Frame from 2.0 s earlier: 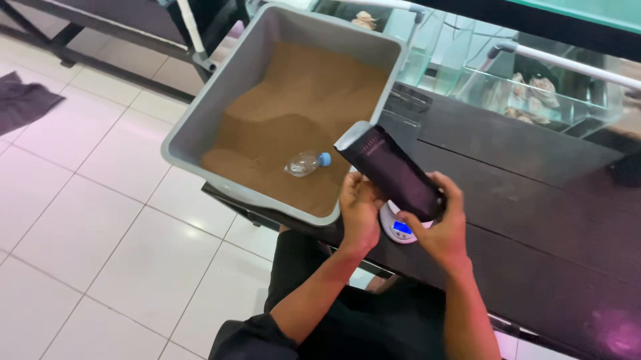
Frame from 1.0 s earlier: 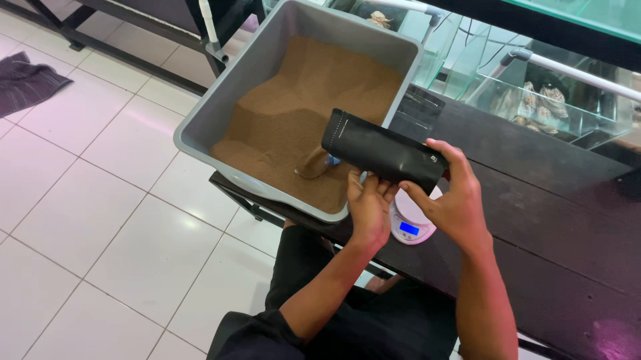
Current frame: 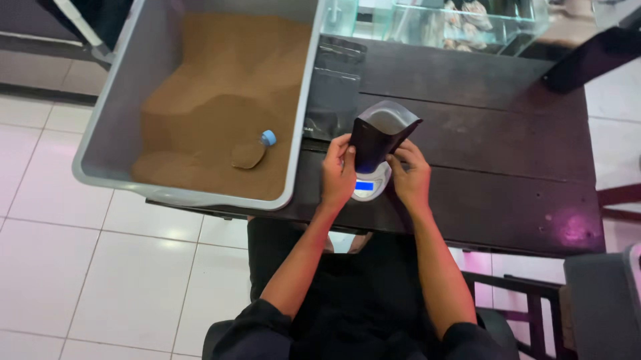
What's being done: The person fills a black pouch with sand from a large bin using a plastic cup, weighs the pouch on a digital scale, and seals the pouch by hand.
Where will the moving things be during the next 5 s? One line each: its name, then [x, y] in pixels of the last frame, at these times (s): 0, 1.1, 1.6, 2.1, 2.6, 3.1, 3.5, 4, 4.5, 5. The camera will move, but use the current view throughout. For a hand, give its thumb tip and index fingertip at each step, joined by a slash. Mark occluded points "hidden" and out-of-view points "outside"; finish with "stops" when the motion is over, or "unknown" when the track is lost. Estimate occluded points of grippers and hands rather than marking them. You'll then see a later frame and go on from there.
black stand-up pouch: [381, 138] [376, 143] [376, 143] [367, 135] [323, 124] [313, 123] [318, 124] [364, 129] [380, 140] [380, 141]
left hand: [350, 147]/[354, 135] [324, 158]/[328, 153] [334, 156]/[332, 146] [343, 146]/[345, 145] [321, 148]/[319, 136] [324, 147]/[319, 133] [324, 151]/[320, 135] [339, 146]/[340, 134] [348, 150]/[352, 132] [324, 150]/[329, 144]
right hand: [385, 155]/[388, 150] [409, 160]/[404, 155] [399, 161]/[399, 152] [386, 166]/[394, 155] [349, 163]/[381, 115] [341, 155]/[355, 102] [348, 158]/[368, 110] [384, 150]/[383, 149] [398, 152]/[395, 148] [413, 156]/[407, 151]

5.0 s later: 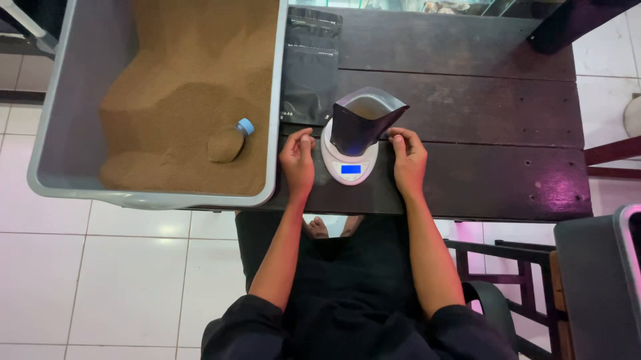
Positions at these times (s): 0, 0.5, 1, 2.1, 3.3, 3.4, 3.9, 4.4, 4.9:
black stand-up pouch: [364, 123] [364, 123] [364, 123] [286, 106] [328, 108] [338, 108] [369, 120] stops
left hand: [306, 136]/[310, 129] [309, 138]/[312, 129] [325, 138]/[323, 123] [301, 133]/[299, 119] [314, 134]/[313, 121] [320, 130]/[322, 117] [335, 134]/[338, 119] [303, 138]/[307, 130] [304, 138]/[307, 130]
right hand: [398, 135]/[392, 130] [392, 137]/[388, 132] [379, 138]/[381, 130] [321, 138]/[338, 88] [363, 127]/[362, 120] [368, 126]/[367, 124] [380, 135]/[381, 128] [394, 139]/[391, 132] [392, 140]/[388, 135]

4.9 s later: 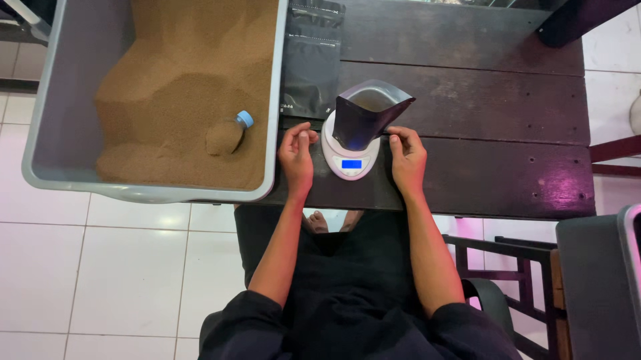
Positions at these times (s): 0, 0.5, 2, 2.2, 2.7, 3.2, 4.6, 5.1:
black stand-up pouch: [368, 117] [371, 116] [279, 101] [281, 102] [313, 99] [370, 108] [368, 116] [368, 116]
left hand: [304, 132]/[308, 124] [337, 132]/[331, 118] [306, 125]/[303, 115] [304, 124]/[301, 112] [310, 132]/[308, 118] [339, 123]/[344, 111] [303, 129]/[309, 122] [305, 130]/[310, 123]
right hand: [394, 136]/[390, 131] [386, 132]/[388, 124] [312, 135]/[318, 73] [314, 136]/[321, 76] [357, 129]/[362, 110] [380, 129]/[383, 125] [401, 129]/[393, 128] [400, 131]/[392, 128]

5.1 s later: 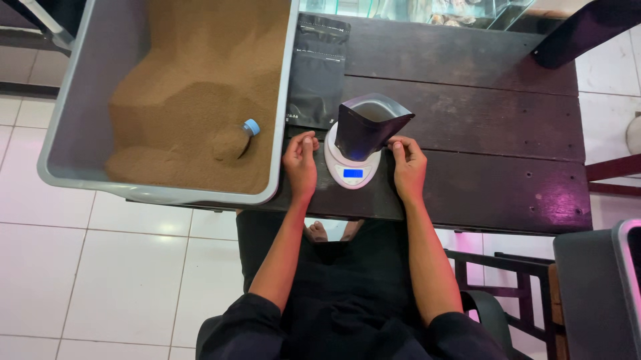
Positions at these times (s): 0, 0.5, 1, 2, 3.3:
black stand-up pouch: [369, 127] [368, 127] [429, 151] [435, 183] [447, 183]
left hand: [307, 139]/[313, 133] [335, 137]/[333, 123] [401, 152]/[403, 146] [432, 178]/[439, 164] [450, 181]/[450, 174]
right hand: [398, 142]/[391, 140] [387, 139]/[389, 133] [443, 164]/[445, 163] [439, 181]/[443, 175] [455, 178]/[458, 179]

